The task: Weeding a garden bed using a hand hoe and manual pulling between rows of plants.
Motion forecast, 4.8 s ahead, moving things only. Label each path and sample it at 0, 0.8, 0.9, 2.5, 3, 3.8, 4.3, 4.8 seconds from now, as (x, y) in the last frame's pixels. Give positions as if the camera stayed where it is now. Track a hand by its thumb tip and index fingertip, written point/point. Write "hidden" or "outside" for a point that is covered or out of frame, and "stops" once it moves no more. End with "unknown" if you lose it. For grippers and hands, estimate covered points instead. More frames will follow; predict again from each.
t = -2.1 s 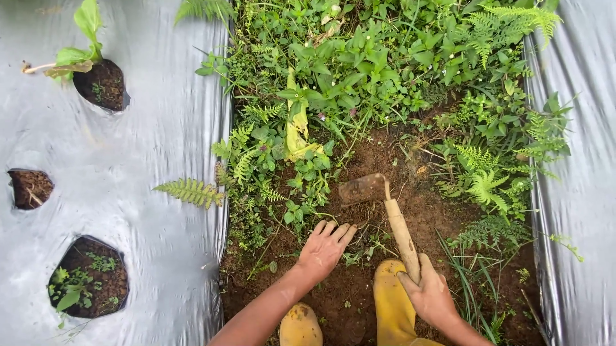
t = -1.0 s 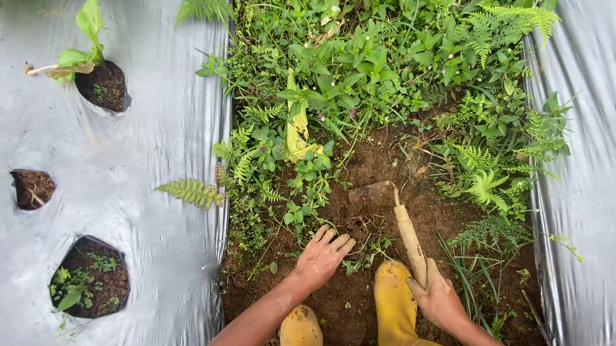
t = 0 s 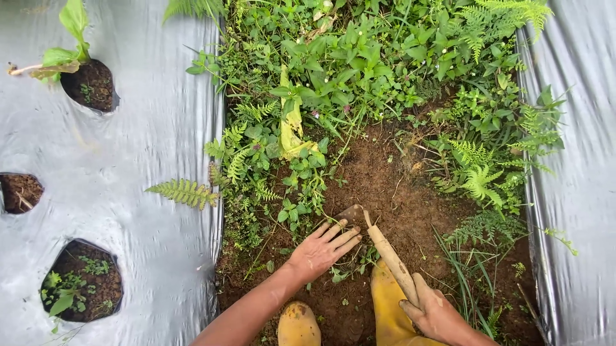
hand hoe with wooden handle: (381, 242) (346, 217) (362, 199) (390, 161) (383, 143) (362, 136) (348, 178) (334, 151)
bunch of leafy green weeds: (303, 187) (303, 187) (303, 187) (277, 176) (257, 182) (251, 184) (244, 184) (268, 185)
left hand: (322, 233)/(350, 228) (295, 241)/(314, 218) (294, 243)/(313, 221) (278, 176)/(294, 171) (258, 192)/(271, 181) (250, 194)/(260, 185) (250, 198)/(265, 188) (280, 205)/(284, 198)
right hand: (402, 302)/(413, 276) (365, 270)/(382, 242) (371, 257)/(385, 237) (370, 218)/(386, 209) (365, 203)/(378, 200) (352, 193)/(361, 188) (350, 229)/(368, 213) (335, 202)/(345, 196)

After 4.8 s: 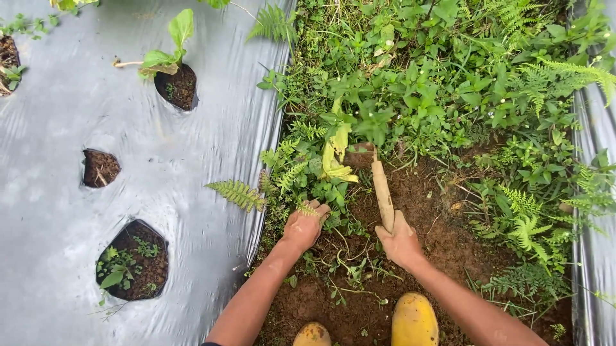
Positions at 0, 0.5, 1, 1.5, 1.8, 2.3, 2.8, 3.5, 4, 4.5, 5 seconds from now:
hand hoe with wooden handle: (380, 179) (372, 181) (383, 130) (376, 255) (384, 233) (382, 201) (373, 257) (409, 228) (418, 218) (396, 256) (387, 270)
bunch of leafy green weeds: (332, 202) (334, 212) (338, 236) (350, 252) (356, 259) (352, 258) (342, 252) (356, 276) (361, 283) stops
left hand: (316, 222)/(320, 215) (327, 234)/(333, 229) (341, 257)/(344, 252) (344, 258)/(358, 225) (349, 268)/(351, 242) (347, 273)/(343, 255) (340, 250)/(320, 220) (348, 285)/(349, 259) (344, 311)/(354, 268) (333, 298)/(355, 272) (334, 290)/(353, 263)
right hand: (375, 228)/(385, 224) (372, 236)/(386, 224) (369, 191)/(381, 187) (385, 284)/(388, 279) (388, 286)/(401, 272) (384, 256)/(396, 243) (385, 310)/(398, 287) (403, 288)/(416, 289) (411, 272)/(424, 272) (404, 315)/(415, 303) (403, 333)/(405, 308)

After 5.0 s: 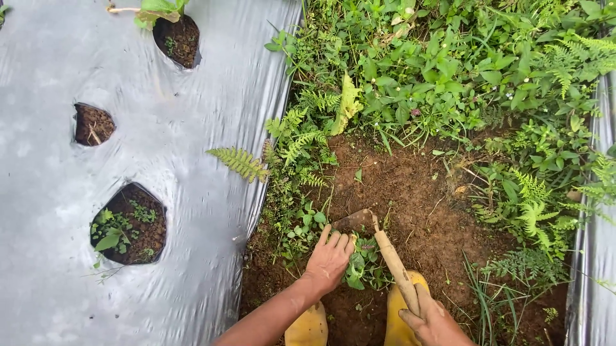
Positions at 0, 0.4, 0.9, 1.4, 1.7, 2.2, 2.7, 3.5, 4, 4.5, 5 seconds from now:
hand hoe with wooden handle: (387, 247) (386, 208) (407, 202) (385, 182) (353, 171) (347, 150) (362, 123) (345, 206) (346, 234) (360, 178) (351, 202)
bunch of leafy green weeds: (361, 262) (334, 240) (325, 227) (320, 220) (323, 225) (325, 228) (324, 229) (330, 241) (328, 244) (330, 244) (332, 250)
left hand: (332, 264)/(353, 239) (317, 259)/(317, 232) (313, 248)/(305, 220) (307, 243)/(302, 220) (308, 246)/(308, 226) (304, 249)/(308, 229) (304, 253)/(308, 232) (305, 256)/(315, 236) (318, 260)/(317, 216) (311, 260)/(314, 231) (307, 262)/(318, 235)
right hand: (399, 308)/(401, 285) (385, 267)/(401, 250) (399, 261)/(407, 256) (384, 238)/(396, 226) (357, 221)/(367, 216) (347, 199)/(357, 198) (346, 181)/(355, 182) (356, 256)/(369, 229) (363, 290)/(371, 278) (362, 233)/(372, 228) (359, 253)/(368, 234)

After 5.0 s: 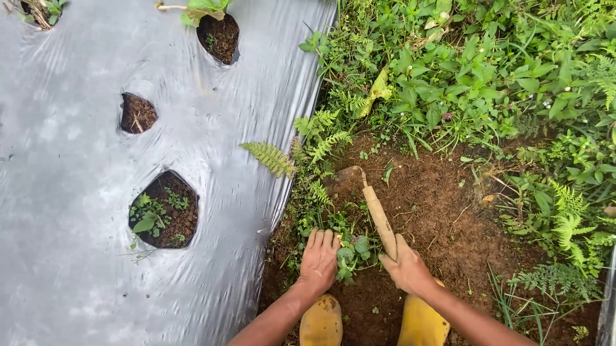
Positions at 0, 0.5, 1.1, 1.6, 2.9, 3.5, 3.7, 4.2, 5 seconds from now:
hand hoe with wooden handle: (374, 204) (378, 248) (382, 214) (366, 216) (456, 240) (405, 260) (405, 259) (444, 255) outside
bunch of leafy green weeds: (352, 251) (353, 266) (349, 260) (341, 264) (369, 284) (370, 279) (371, 273) (402, 251) outside
left hand: (327, 260)/(338, 235) (329, 281)/(334, 259) (350, 277)/(327, 253) (347, 281)/(318, 252) (349, 272)/(356, 266) (339, 276)/(355, 267) (334, 278)/(353, 264) (390, 270)/(379, 254) outside
right hand: (380, 254)/(389, 236) (400, 301)/(410, 281) (388, 272)/(399, 258) (378, 272)/(390, 250) (445, 299)/(454, 293) (423, 321)/(429, 307) (414, 311)/(424, 292) (443, 312)/(454, 312) outside

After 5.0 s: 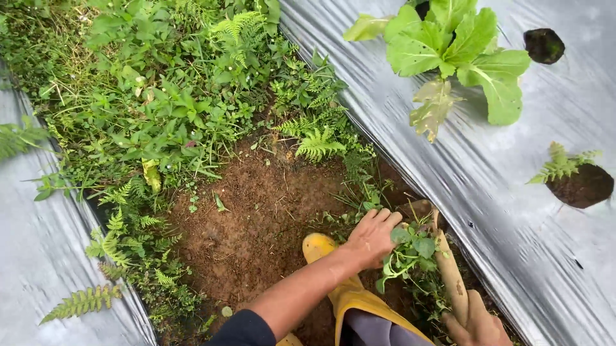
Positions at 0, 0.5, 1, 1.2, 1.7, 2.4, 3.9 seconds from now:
hand hoe with wooden handle: (445, 252) (427, 272) (422, 265) (411, 259) (328, 158) (246, 173) (245, 224)
bunch of leafy green weeds: (411, 250) (402, 263) (398, 252) (391, 248) (385, 250) stops
left hand: (378, 251)/(395, 225) (374, 255)/(399, 235) (362, 259)/(384, 224) (362, 263)/(380, 222) (301, 223)/(293, 219) (219, 241)/(221, 220) (309, 216)/(312, 200)
right hand: (442, 316)/(462, 317) (436, 329)/(449, 324) (429, 314)/(439, 314) (424, 304)/(436, 297) (366, 213)/(370, 187) (269, 218)/(283, 199) (366, 208)/(370, 191)

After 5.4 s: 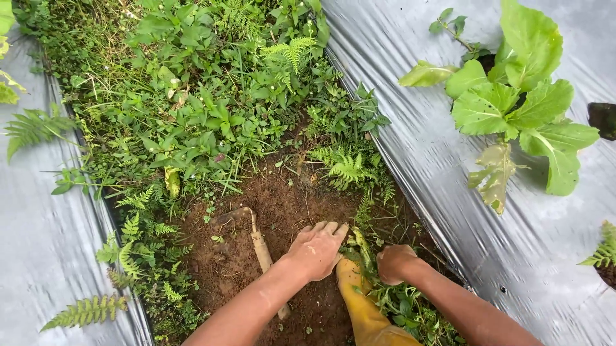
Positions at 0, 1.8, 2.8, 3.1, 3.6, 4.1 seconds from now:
bright green fern sprig: (346, 167) (361, 190) (334, 204) (334, 204) (361, 246) (371, 241)
left hand: (332, 255)/(344, 227) (330, 249)/(340, 222) (326, 253)/(335, 227) (327, 253)/(336, 227) (323, 253)/(339, 231) (337, 274)/(370, 263)
right hand: (382, 268)/(389, 267) (367, 226)/(374, 234) (367, 191)/(376, 199) (375, 212)/(385, 217) (402, 278)/(387, 273) (385, 286)/(390, 274)

